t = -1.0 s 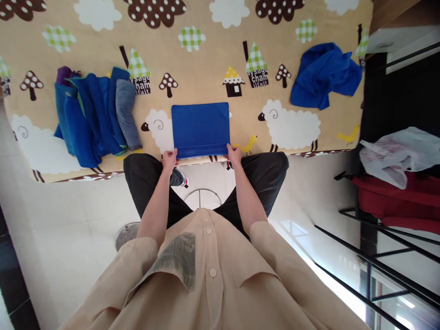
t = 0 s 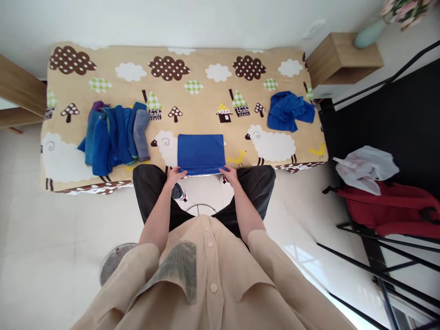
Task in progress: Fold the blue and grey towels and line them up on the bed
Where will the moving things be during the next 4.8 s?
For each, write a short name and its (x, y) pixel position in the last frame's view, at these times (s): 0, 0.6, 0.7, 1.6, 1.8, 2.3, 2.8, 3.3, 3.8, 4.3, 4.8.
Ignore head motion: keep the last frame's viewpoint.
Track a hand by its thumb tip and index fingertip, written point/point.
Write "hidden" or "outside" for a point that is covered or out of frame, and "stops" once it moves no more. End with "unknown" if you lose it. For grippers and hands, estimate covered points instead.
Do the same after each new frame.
left hand: (185, 171)/(182, 169) (178, 172)/(181, 168) (178, 171)/(181, 168) (177, 165)/(178, 169) stops
right hand: (220, 169)/(222, 166) (225, 171)/(222, 165) (225, 171)/(222, 165) (225, 162)/(224, 167) (225, 162)/(224, 166) (224, 160)/(225, 163) (224, 161)/(228, 163) (223, 164)/(223, 164) (225, 168)/(222, 162) (225, 161)/(225, 165) (225, 161)/(225, 165)

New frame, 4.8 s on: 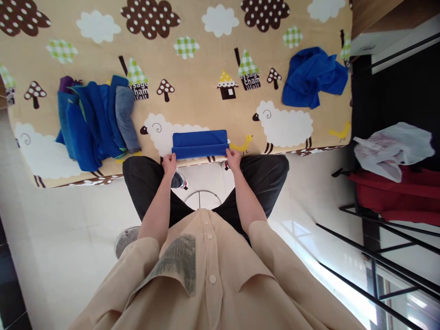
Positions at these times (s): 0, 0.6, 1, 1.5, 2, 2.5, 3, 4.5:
left hand: (173, 154)/(174, 158) (174, 156)/(173, 154) (178, 157)/(177, 153) (176, 156)/(175, 149) (175, 156)/(175, 147) (174, 153)/(175, 148) (173, 147)/(175, 152) (189, 156)/(188, 147)
right hand: (227, 148)/(227, 154) (226, 151)/(229, 150) (226, 151)/(225, 147) (225, 155)/(224, 145) (225, 154)/(224, 143) (225, 148)/(225, 146) (228, 142)/(227, 151) (226, 139)/(226, 146)

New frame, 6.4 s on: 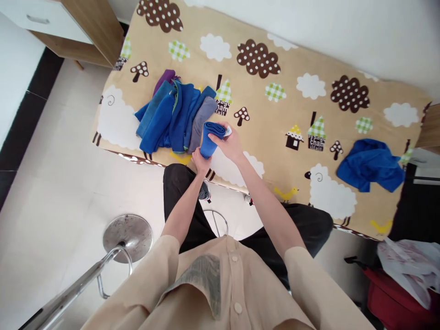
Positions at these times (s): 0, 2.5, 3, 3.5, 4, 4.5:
blue towel: (210, 138) (207, 123) stops
blue towel: (369, 162) (378, 157) (299, 190) (237, 232) (253, 241) (263, 242)
right hand: (207, 134)/(211, 126) (363, 167)/(363, 163) (271, 209)/(271, 212) (249, 237)/(248, 235) (285, 255)/(282, 248) (320, 269)/(312, 263)

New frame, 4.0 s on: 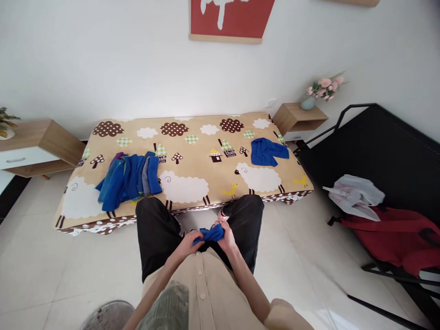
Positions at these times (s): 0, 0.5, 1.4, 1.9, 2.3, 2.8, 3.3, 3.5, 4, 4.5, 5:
blue towel: (210, 235) (214, 229) (254, 229) (262, 232) (262, 232) (254, 229) (210, 206) (206, 210) (213, 207) (206, 176) (208, 168)
left hand: (203, 241)/(201, 241) (205, 239)/(208, 235) (235, 229)/(241, 223) (233, 234)/(243, 221) (222, 221)/(224, 218) (187, 209)/(186, 212) (151, 181)/(151, 182) (143, 183)/(142, 185) (141, 183)/(142, 184) (130, 153)/(128, 155) (135, 154)/(132, 153)
right hand: (218, 222)/(221, 222) (235, 217)/(238, 220) (286, 222)/(285, 224) (303, 223)/(299, 226) (320, 222)/(307, 226) (343, 234)/(341, 243) (275, 228)/(277, 226) (262, 247)/(262, 237) (285, 217)/(286, 224) (279, 166)/(283, 167) (284, 167)/(285, 170)

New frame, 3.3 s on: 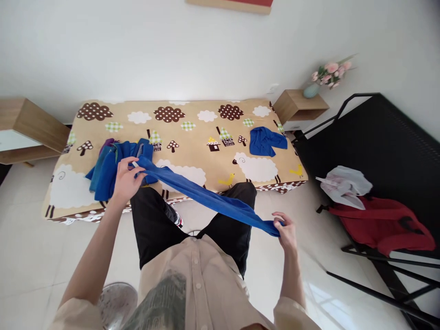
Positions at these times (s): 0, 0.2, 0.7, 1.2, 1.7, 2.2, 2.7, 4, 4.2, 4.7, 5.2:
blue towel: (208, 197) (204, 201) (211, 199) (204, 167) (206, 158) (207, 170) (207, 136) (206, 169) stops
left hand: (145, 171)/(145, 173) (137, 174)/(135, 175) (133, 174)/(135, 174) (119, 140)/(117, 142) (125, 142)/(122, 141) (143, 152)/(141, 156) (147, 121)/(148, 121) (166, 188)/(170, 191) (169, 190)/(171, 191) (158, 158)/(158, 154) (164, 149)/(162, 151)
right hand: (271, 218)/(273, 215) (258, 236)/(258, 226) (282, 208)/(282, 214) (280, 156)/(284, 158) (286, 158)/(285, 161) (278, 158)/(280, 162) (267, 128)/(269, 132) unknown

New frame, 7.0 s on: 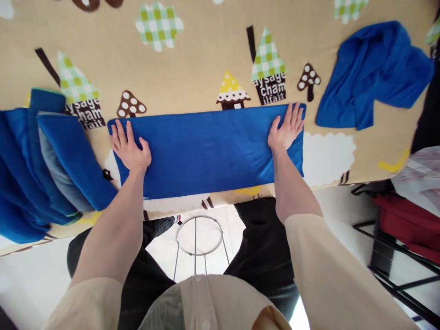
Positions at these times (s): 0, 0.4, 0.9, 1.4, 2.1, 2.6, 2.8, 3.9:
blue towel: (208, 151) (207, 152) (205, 152) (204, 152) (203, 152) (195, 153) (196, 153) (204, 151)
right hand: (280, 118)/(292, 103) (278, 117)/(290, 102) (277, 117)/(290, 103) (235, 133)/(240, 114) (280, 119)/(294, 104) (229, 120)/(240, 97) (178, 149)/(174, 129) (282, 110)/(293, 93)

